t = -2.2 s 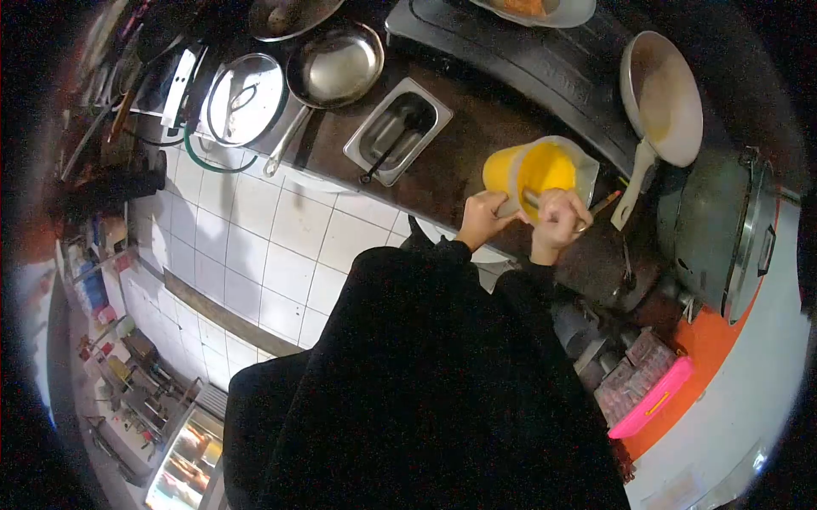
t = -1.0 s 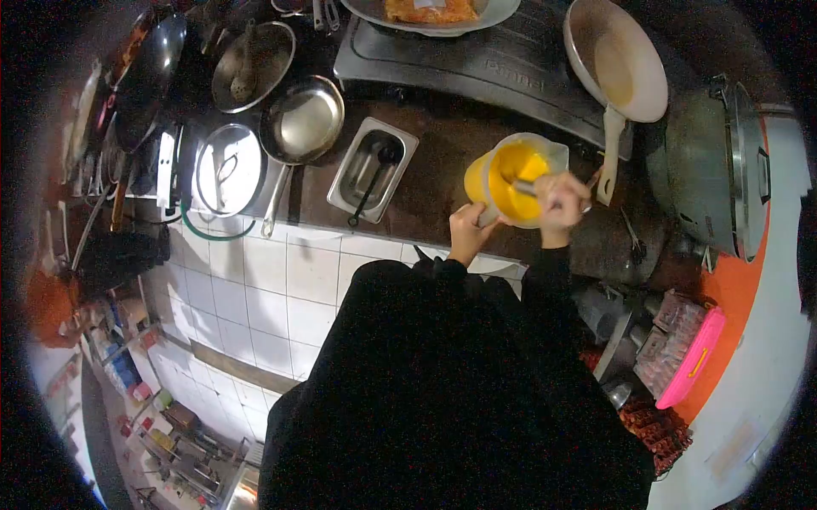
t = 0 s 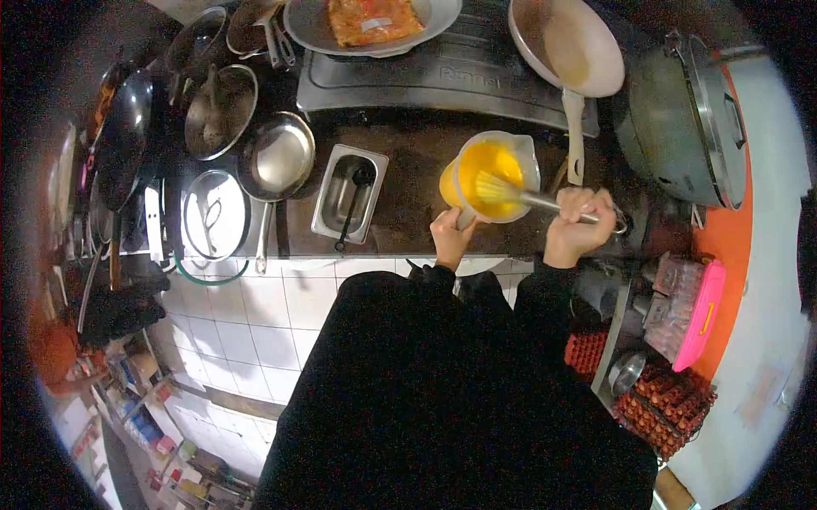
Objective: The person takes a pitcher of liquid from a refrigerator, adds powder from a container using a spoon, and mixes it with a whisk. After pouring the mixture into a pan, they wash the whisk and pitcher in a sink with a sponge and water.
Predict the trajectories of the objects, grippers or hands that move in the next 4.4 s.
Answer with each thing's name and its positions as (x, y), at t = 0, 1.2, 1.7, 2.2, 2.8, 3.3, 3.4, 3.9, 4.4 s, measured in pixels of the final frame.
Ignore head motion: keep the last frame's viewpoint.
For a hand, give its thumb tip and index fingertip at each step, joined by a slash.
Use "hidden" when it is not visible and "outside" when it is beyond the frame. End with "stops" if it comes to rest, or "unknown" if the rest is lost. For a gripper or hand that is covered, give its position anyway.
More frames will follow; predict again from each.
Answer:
metal whisk: (534, 199) (499, 187) (507, 189) (577, 188) (529, 184) (523, 192) (523, 194) (524, 196) (519, 178)
left hand: (477, 217)/(462, 217) (478, 216)/(464, 209) (476, 217)/(462, 208) (476, 216)/(461, 214) (473, 215)/(456, 210) (481, 218)/(463, 214) (483, 219)/(468, 215) (427, 186)/(435, 213) (455, 223)/(444, 217)
right hand: (601, 197)/(587, 212) (526, 177)/(523, 185) (537, 179)/(534, 181) (635, 186)/(626, 202) (549, 163)/(550, 178) (539, 185)/(538, 194) (536, 190)/(536, 197) (540, 198)/(535, 201) (527, 180)/(517, 184)

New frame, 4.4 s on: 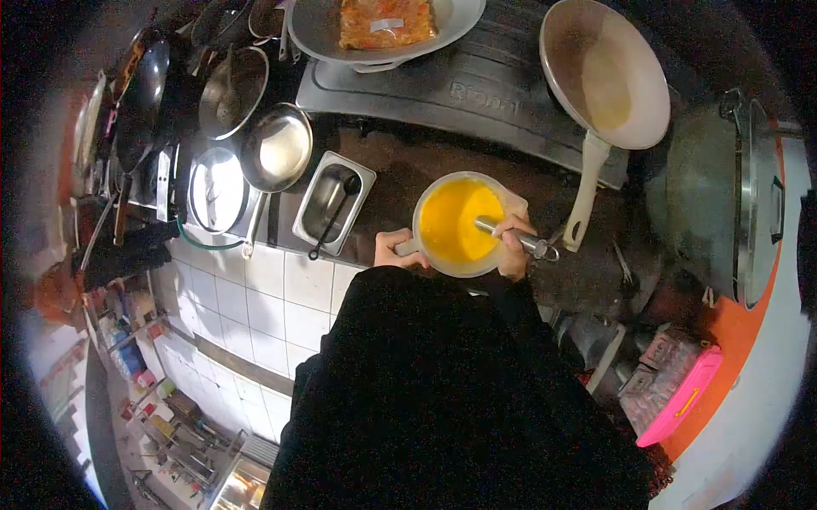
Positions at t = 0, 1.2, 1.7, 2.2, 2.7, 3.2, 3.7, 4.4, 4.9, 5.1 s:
translucent plastic pitcher: (465, 224) (685, 106) (672, 101) (644, 81) (632, 59) (640, 37) (629, 8) (633, 6) (662, 47) (675, 63)
metal whisk: (500, 231) (738, 130) (707, 103) (694, 108) (691, 110) (681, 105) (700, 116) (714, 130) (732, 117) (783, 193)
left hand: (425, 260)/(416, 250) (631, 53)/(601, 28) (657, 60)/(628, 41) (658, 56)/(629, 33) (647, 45)/(617, 18) (667, 52)/(643, 22) (666, 59)/(651, 35) (668, 75)/(661, 56) (658, 32)/(617, 9) (636, 115)/(573, 89)
right hand: (507, 237)/(498, 236) (743, 103)/(733, 117) (708, 82)/(701, 93) (703, 90)/(701, 101) (710, 119)/(704, 122) (710, 144)/(702, 145) (725, 167)/(719, 162) (737, 187)/(730, 186) (761, 183)/(754, 184) unknown

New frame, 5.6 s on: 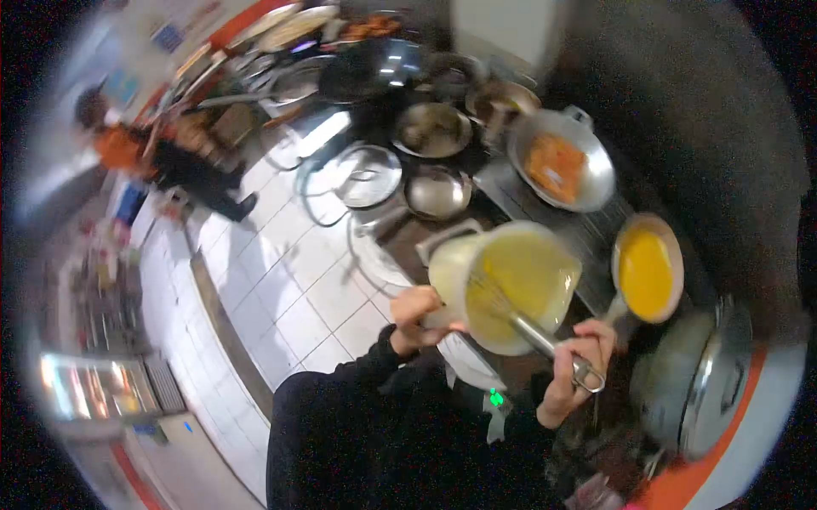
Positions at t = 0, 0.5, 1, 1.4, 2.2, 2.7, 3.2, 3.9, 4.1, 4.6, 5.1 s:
translucent plastic pitcher: (507, 284) (285, 368) (185, 432) (154, 439) (100, 394) (84, 340) (77, 322) (85, 305) (91, 306) (104, 308) (108, 308)
metal whisk: (526, 328) (285, 377) (169, 426) (151, 428) (102, 387) (84, 331) (78, 316) (82, 302) (88, 304) (102, 305) (98, 305)
left hand: (469, 326)/(436, 313) (272, 413)/(257, 410) (187, 458)/(194, 465) (160, 456)/(165, 464) (103, 403)/(106, 408) (84, 350)/(86, 353) (77, 328)/(78, 332) (81, 311)/(83, 310) (89, 312)/(91, 310) (111, 312)/(112, 312) (107, 314)/(108, 313)
right hand: (557, 354)/(565, 350) (289, 374)/(299, 370) (163, 422)/(153, 406) (153, 385)/(152, 379) (90, 332)/(90, 330) (89, 262)/(91, 261) (50, 255)/(48, 250) (79, 293)/(83, 301) (84, 297)/(89, 304) (90, 301)/(96, 303) (79, 302)/(80, 302)

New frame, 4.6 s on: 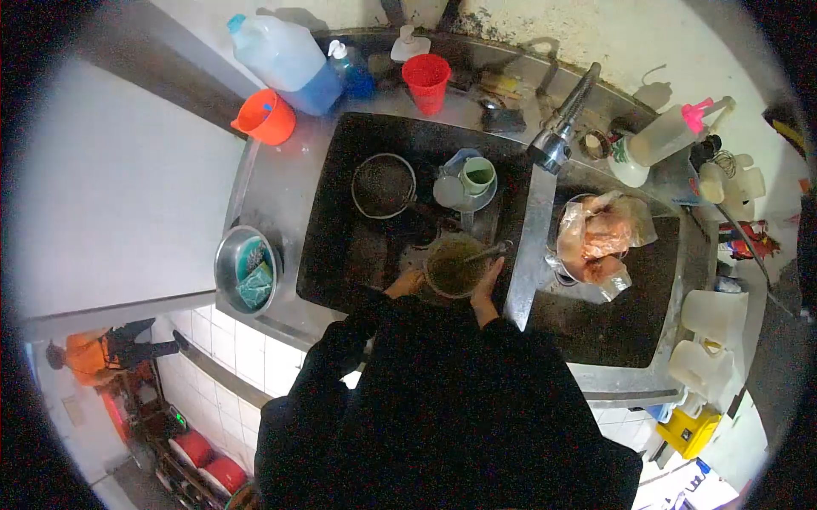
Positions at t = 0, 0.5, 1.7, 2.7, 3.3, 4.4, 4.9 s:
metal whisk: (480, 256) (467, 267) (467, 267) (479, 261) (491, 247) (407, 227) (448, 247)
yellow and green sponge: (257, 286) (257, 286) (257, 286) (257, 286) (257, 286) (348, 209) (486, 173)
left hand: (420, 283)/(425, 278) (408, 281)/(415, 280) (333, 112)/(330, 112) (444, 246)/(459, 243) (481, 212)/(487, 202) (386, 236)/(399, 231) (449, 237)/(457, 248)
right hand: (503, 256)/(495, 253) (576, 179)/(579, 170) (293, 485)/(305, 466) (512, 326)/(526, 325) (506, 172)/(495, 157) (342, 238)/(332, 199) (492, 167)/(485, 172)

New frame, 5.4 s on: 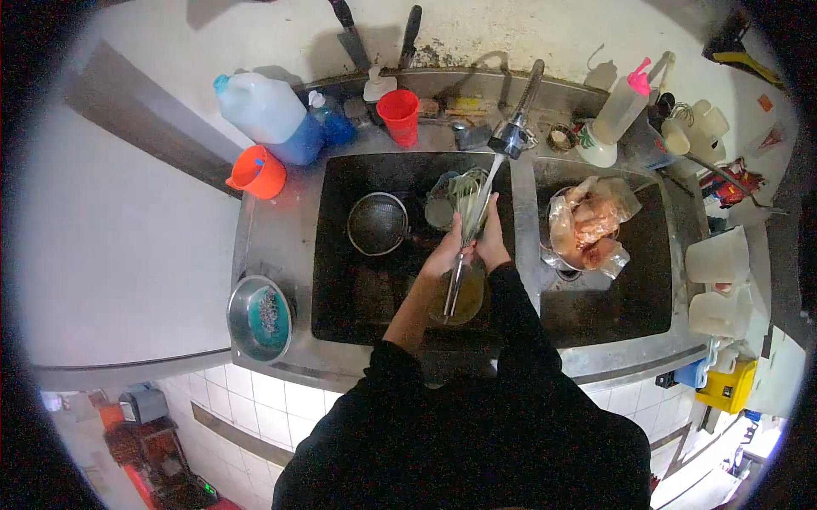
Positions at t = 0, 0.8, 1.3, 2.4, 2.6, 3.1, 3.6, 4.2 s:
metal whisk: (462, 249) (446, 217) (444, 243) (460, 234) (458, 245) (457, 259) (464, 248) (460, 251)
yellow and green sponge: (475, 204) (459, 230) (498, 196) (482, 174) (487, 169) (496, 177) (484, 170) (481, 169)
left hand: (456, 213)/(471, 243) (444, 209)/(455, 205) (447, 217)/(453, 233) (454, 206)/(467, 222) (457, 218)/(465, 241) (455, 229)/(470, 255) (461, 225)/(476, 239) (455, 211)/(475, 238)
right hand: (495, 196)/(473, 199) (442, 246)/(453, 234) (495, 195)/(495, 196) (483, 173)/(478, 172) (484, 165)/(475, 171) (498, 161)/(485, 172) (487, 163)/(479, 172) (477, 155)/(476, 164)

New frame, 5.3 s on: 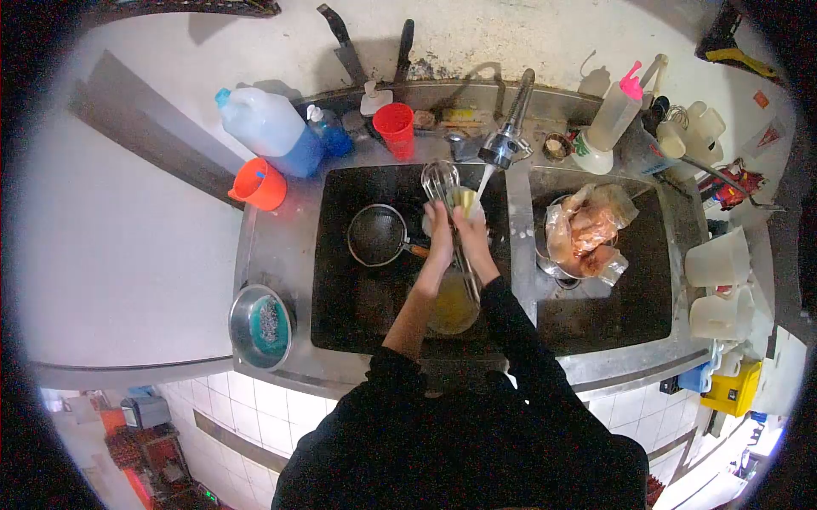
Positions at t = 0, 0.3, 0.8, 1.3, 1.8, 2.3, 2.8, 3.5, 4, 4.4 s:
metal whisk: (456, 232) (461, 224) (451, 222) (463, 264) (443, 260) (459, 256) (463, 253) (468, 250) (455, 252) (477, 226)
yellow and green sponge: (466, 201) (466, 232) (464, 279) (485, 251) (274, 247) stops
left hand: (435, 204)/(450, 198) (475, 207)/(452, 182) (440, 191)/(455, 191) (448, 227)/(465, 238) (447, 250)/(457, 249) (454, 229)/(471, 259) (454, 222)/(475, 232) (464, 222)/(473, 225) (447, 209)/(468, 245) (458, 217)/(469, 220)
right hand: (462, 205)/(463, 199) (468, 200)/(473, 206) (455, 269)/(465, 262) (481, 253)/(487, 256) (299, 247)/(305, 226) (468, 200)/(467, 180) (463, 218)/(467, 210) (473, 191)/(474, 185) (468, 186)/(459, 175) (464, 199)/(489, 182)

